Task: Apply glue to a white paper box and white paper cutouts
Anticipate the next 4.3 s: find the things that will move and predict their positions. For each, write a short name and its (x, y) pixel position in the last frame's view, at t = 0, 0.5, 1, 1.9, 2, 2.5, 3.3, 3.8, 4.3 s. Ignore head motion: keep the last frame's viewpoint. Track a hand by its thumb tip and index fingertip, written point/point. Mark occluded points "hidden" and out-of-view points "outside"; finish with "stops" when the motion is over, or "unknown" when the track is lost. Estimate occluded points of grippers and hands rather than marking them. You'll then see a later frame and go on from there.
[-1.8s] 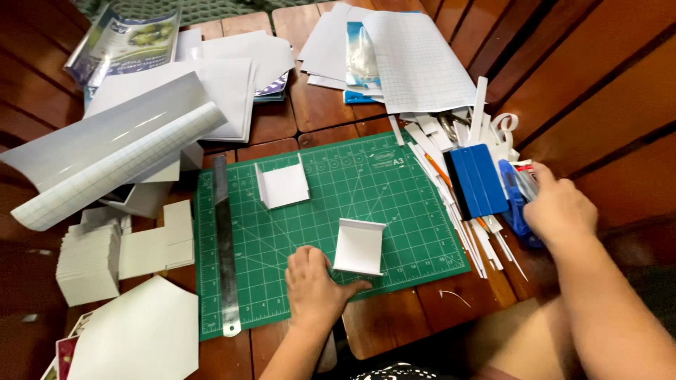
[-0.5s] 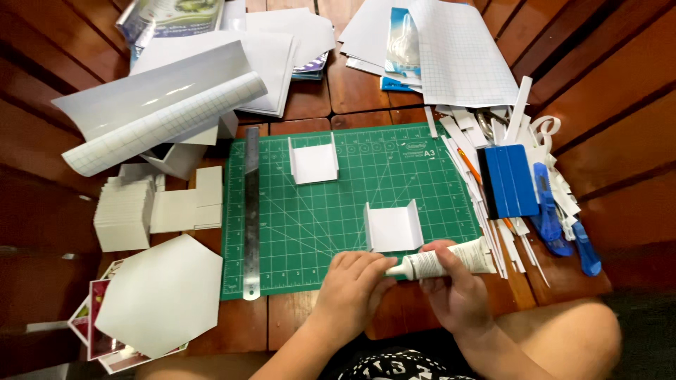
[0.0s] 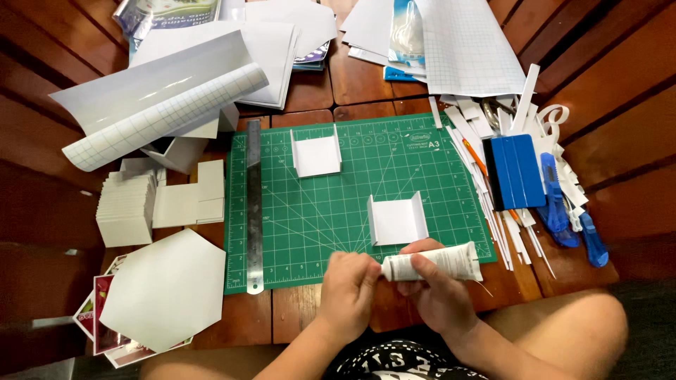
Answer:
white glue tube: (431, 264) (435, 262) (433, 257) (447, 246) (455, 243) (457, 240) (427, 240) (404, 239) (412, 247)
small white glue cap: (377, 270) (384, 263) (378, 258) (361, 244) (335, 226) (327, 222) (316, 216) stops
white U-shaped paper box piece: (397, 221) (397, 221) (397, 221) (397, 221) (397, 221) (397, 221) (393, 218) (393, 217) (385, 215)
left hand: (377, 267)/(376, 283) (383, 265)/(383, 265) (387, 267)/(381, 259) (364, 248)/(363, 244) (342, 228)/(343, 230) (369, 252)/(351, 199) (382, 256)/(368, 206) (375, 235)/(365, 216) (372, 247)/(370, 213)
right hand: (417, 258)/(408, 257) (426, 253)/(417, 249) (422, 249)/(414, 245) (433, 238)/(425, 234) (443, 233)/(440, 230) (454, 235)/(446, 226) (406, 234)/(420, 218) (386, 238)/(398, 221) (391, 244)/(403, 228)

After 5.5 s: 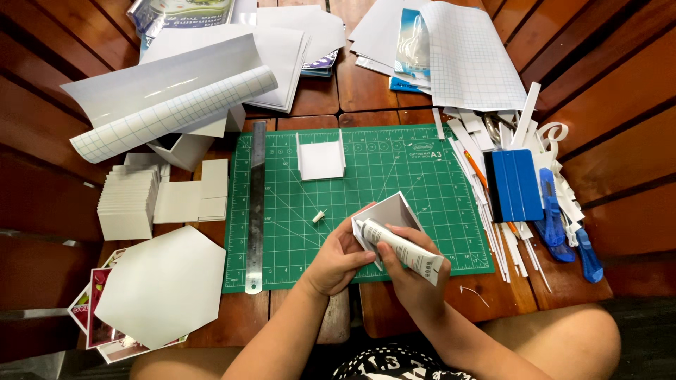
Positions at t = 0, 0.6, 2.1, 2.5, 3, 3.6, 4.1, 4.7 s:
white glue tube: (402, 249) (402, 249) (415, 270) (416, 271) (437, 247) (441, 243) (451, 236) (468, 233)
white U-shaped paper box piece: (387, 220) (386, 219) (374, 217) (373, 215) (368, 212) (395, 264) (385, 267) (394, 251)
left hand: (375, 256)/(375, 207) (374, 256)/(374, 207) (358, 249)/(358, 199) (357, 247)/(356, 197) (354, 236)/(337, 192) (350, 230)/(384, 224) (356, 233)/(394, 220) (373, 265)/(365, 210)
right hand: (383, 245)/(392, 231) (382, 246)/(392, 232) (394, 266)/(403, 252) (396, 269)/(405, 253) (442, 243)/(436, 235) (461, 233)/(433, 225) (467, 227)/(438, 222) (484, 226)/(459, 221)

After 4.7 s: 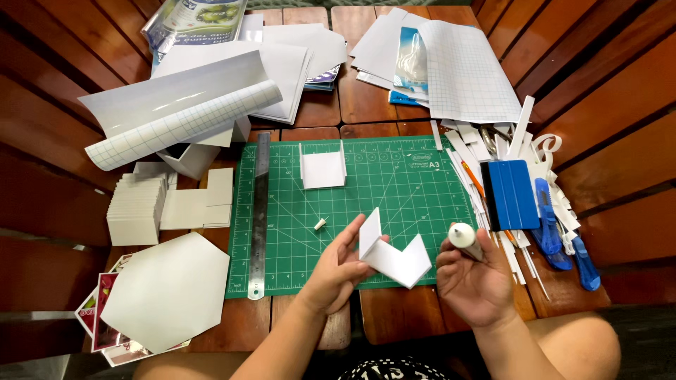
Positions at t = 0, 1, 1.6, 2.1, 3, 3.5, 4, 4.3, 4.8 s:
white glue tube: (465, 240) (471, 245) (434, 284) (409, 278) (408, 277) (407, 277) (409, 280) (409, 284) (410, 288)
white U-shaped paper box piece: (393, 256) (397, 261) (384, 242) (388, 240) (390, 240) (390, 240) (388, 238) (384, 238) (375, 235)
left hand: (372, 269)/(365, 217) (354, 234)/(376, 241) (348, 228)/(376, 215) (349, 229)/(376, 212) (347, 230)/(379, 212) (348, 229)/(380, 213) (344, 227)/(376, 209) (339, 225)/(372, 207) (330, 222)/(363, 202)
right hand: (480, 233)/(455, 228) (493, 238)/(464, 228) (415, 285)/(425, 261) (390, 279)/(403, 255) (390, 275)/(399, 253) (390, 277)/(399, 254) (391, 278)/(399, 257) (390, 281)/(400, 259) (392, 286)/(398, 264)

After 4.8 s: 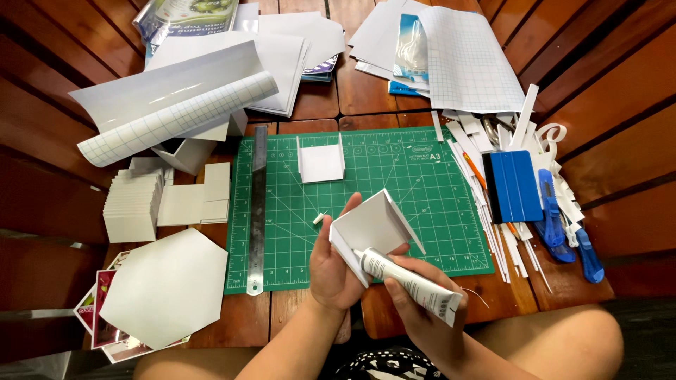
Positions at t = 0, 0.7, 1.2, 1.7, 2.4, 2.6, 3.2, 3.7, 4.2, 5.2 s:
white glue tube: (410, 284) (415, 289) (419, 292) (443, 278) (543, 272) (527, 270) (512, 260) (505, 268) (486, 244) (451, 239)
white U-shaped paper box piece: (373, 230) (367, 227) (366, 225) (357, 220) (424, 174) (427, 170) (410, 173) stops
white U-shaped paper box piece: (321, 163) (321, 163) (321, 163) (321, 163) (321, 163) (321, 163) (321, 163) (322, 160) (315, 174) (317, 220)
left hand: (328, 217)/(361, 196) (320, 214)/(349, 200) (317, 213)/(347, 198) (310, 207)/(341, 189) (392, 138)/(411, 150) (402, 126)/(397, 142) (296, 173)/(282, 141) (310, 189)/(298, 130) (310, 188)/(293, 147) (256, 208)/(322, 187)
right hand: (391, 282)/(397, 259) (396, 289)/(400, 266) (400, 289)/(403, 269) (440, 281)/(436, 264) (579, 260)/(536, 258) (556, 256)/(525, 258) (529, 239)/(515, 251) (518, 243)/(502, 253) (504, 254)/(481, 233) (449, 242)/(432, 221)

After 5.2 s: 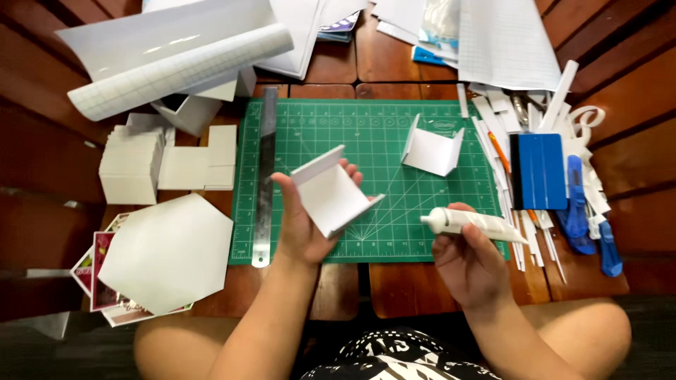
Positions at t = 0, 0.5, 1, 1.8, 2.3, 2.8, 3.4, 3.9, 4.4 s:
white glue tube: (472, 225) (479, 220) (437, 230) (422, 233) (423, 233) (429, 232) (441, 225) (456, 221) (467, 219)
white U-shaped paper box piece: (333, 196) (365, 217) (373, 223) (378, 225) (380, 224) (381, 226) (383, 229) stops
left hand: (267, 179)/(339, 159) (309, 194)/(370, 166) (334, 186)/(393, 172) (340, 186)/(403, 172) (340, 189)/(405, 174) (341, 188)/(404, 172) (341, 188)/(405, 171) (344, 187)/(408, 171) (345, 184)/(414, 166)
right hand: (470, 228)/(453, 205) (467, 224)/(463, 198) (398, 242)/(402, 219) (384, 247)/(387, 228) (386, 245)/(389, 228) (389, 245)/(395, 228) (404, 237)/(412, 219) (419, 229)/(426, 217) (429, 224)/(434, 211)

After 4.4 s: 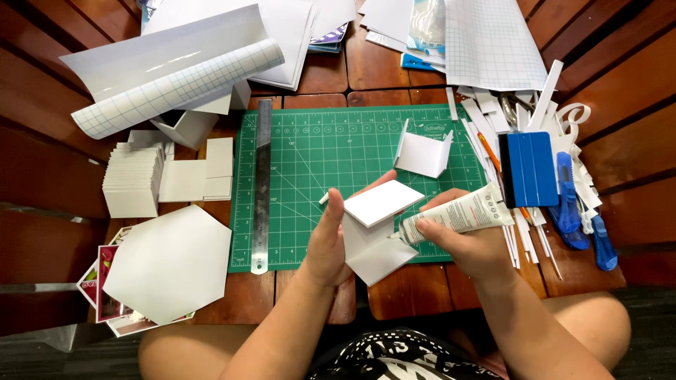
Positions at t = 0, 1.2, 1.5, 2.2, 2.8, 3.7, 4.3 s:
white glue tube: (455, 216) (462, 216) (452, 219) (429, 227) (453, 215) (505, 196) (491, 212)
white U-shaped paper box piece: (375, 231) (376, 234) (377, 234) (375, 231) (367, 206) (397, 233) (379, 219)
left hand: (332, 187)/(400, 167) (330, 192)/(397, 171) (334, 193)/(403, 174) (331, 192)/(397, 173) (317, 193)/(348, 169) (359, 239)/(390, 198) (344, 199)/(380, 181)
right hand: (419, 223)/(423, 211) (425, 225)/(430, 212) (412, 231)/(417, 216) (393, 241)/(399, 223) (473, 203)/(441, 205) (526, 191)/(503, 186) (510, 205)/(490, 196)

